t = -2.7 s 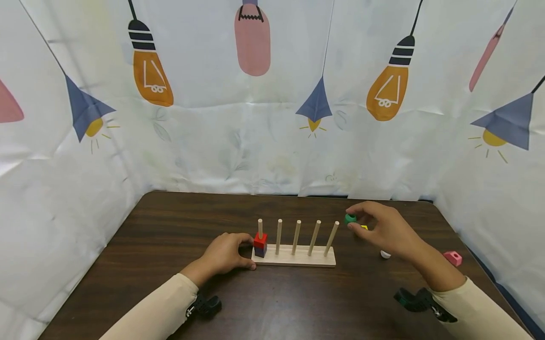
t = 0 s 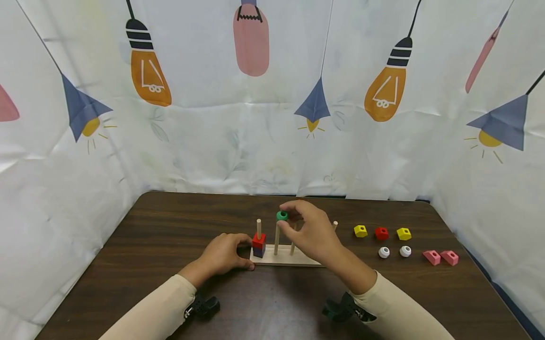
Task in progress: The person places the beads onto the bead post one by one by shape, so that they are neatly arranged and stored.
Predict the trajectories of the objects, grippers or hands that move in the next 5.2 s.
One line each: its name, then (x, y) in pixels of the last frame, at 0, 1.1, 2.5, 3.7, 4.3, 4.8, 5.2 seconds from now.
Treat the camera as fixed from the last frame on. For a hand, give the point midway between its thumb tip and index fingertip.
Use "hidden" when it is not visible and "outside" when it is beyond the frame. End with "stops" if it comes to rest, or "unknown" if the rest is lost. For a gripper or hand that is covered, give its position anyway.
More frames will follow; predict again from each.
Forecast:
green round bead: (282, 216) (278, 237) (275, 251) stops
white round bead: (384, 252) (384, 252) (384, 252) (384, 252) (386, 254) (377, 252) (366, 250)
right hand: (271, 220) (270, 231) (277, 250) (362, 251) (373, 252) (367, 253) (358, 252)

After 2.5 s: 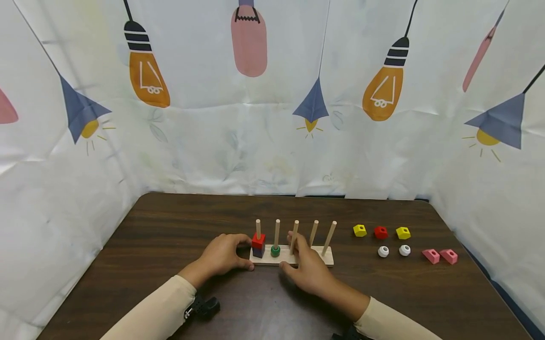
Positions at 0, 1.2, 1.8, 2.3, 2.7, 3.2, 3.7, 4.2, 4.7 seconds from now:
white round bead: (383, 251) (383, 251) (385, 253) (376, 252) (365, 249) (354, 237) (354, 223) (344, 217) (328, 216)
right hand: (277, 250) (361, 250) (372, 252) (366, 253) (357, 252) (347, 241) (345, 227) (335, 221) (319, 219)

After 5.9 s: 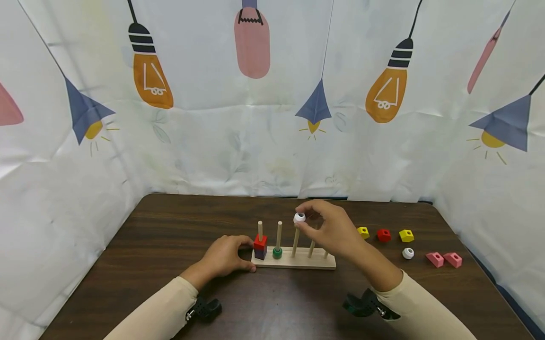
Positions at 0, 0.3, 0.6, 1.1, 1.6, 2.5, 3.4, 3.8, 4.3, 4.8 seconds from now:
white round bead: (299, 218) (290, 219) (285, 218) (280, 223) (279, 233) (278, 246) stops
right hand: (289, 222) (279, 222) (274, 222) (268, 225) (272, 225) (271, 240) (300, 268) (335, 264) (381, 250) (398, 255)

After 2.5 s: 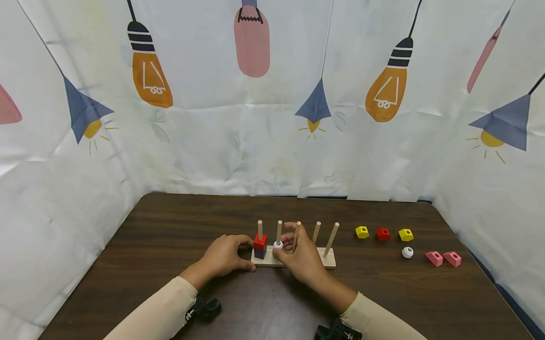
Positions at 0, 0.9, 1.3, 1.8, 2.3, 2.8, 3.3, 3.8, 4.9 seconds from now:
white round bead: (407, 252) (407, 252) (407, 252) (407, 252) (407, 252) (400, 254) (376, 248) (360, 237) (340, 218)
right hand: (271, 240) (300, 268) (335, 263) (381, 249) (397, 254) (393, 255) (370, 253) (354, 242) (333, 223)

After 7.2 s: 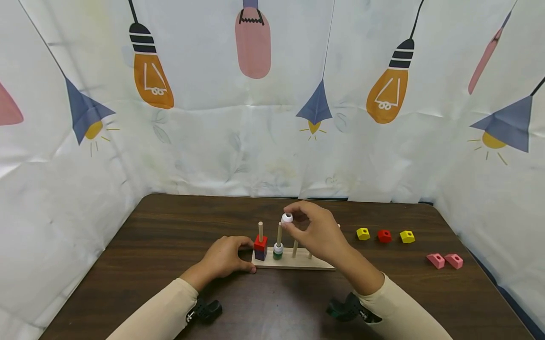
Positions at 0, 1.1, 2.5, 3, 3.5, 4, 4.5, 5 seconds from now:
white round bead: (287, 219) (280, 232) (279, 242) stops
yellow block bead: (363, 233) (363, 233) (363, 233) (363, 233) (363, 233) (363, 233) (359, 234) (350, 223)
right hand: (276, 222) (273, 225) (287, 254) (322, 262) (350, 243) (357, 236) (354, 237) (346, 227)

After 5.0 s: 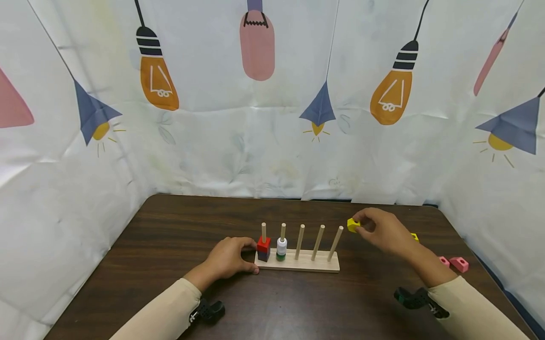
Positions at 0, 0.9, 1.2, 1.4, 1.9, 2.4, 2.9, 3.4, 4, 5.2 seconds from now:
yellow block bead: (353, 225) (331, 216) (322, 217) (316, 218) (306, 218) (302, 223) (301, 230) (299, 241) (297, 250) (297, 255)
right hand: (349, 228) (327, 219) (317, 219) (311, 221) (301, 221) (296, 225) (295, 228) (298, 232) (295, 243) (304, 256)

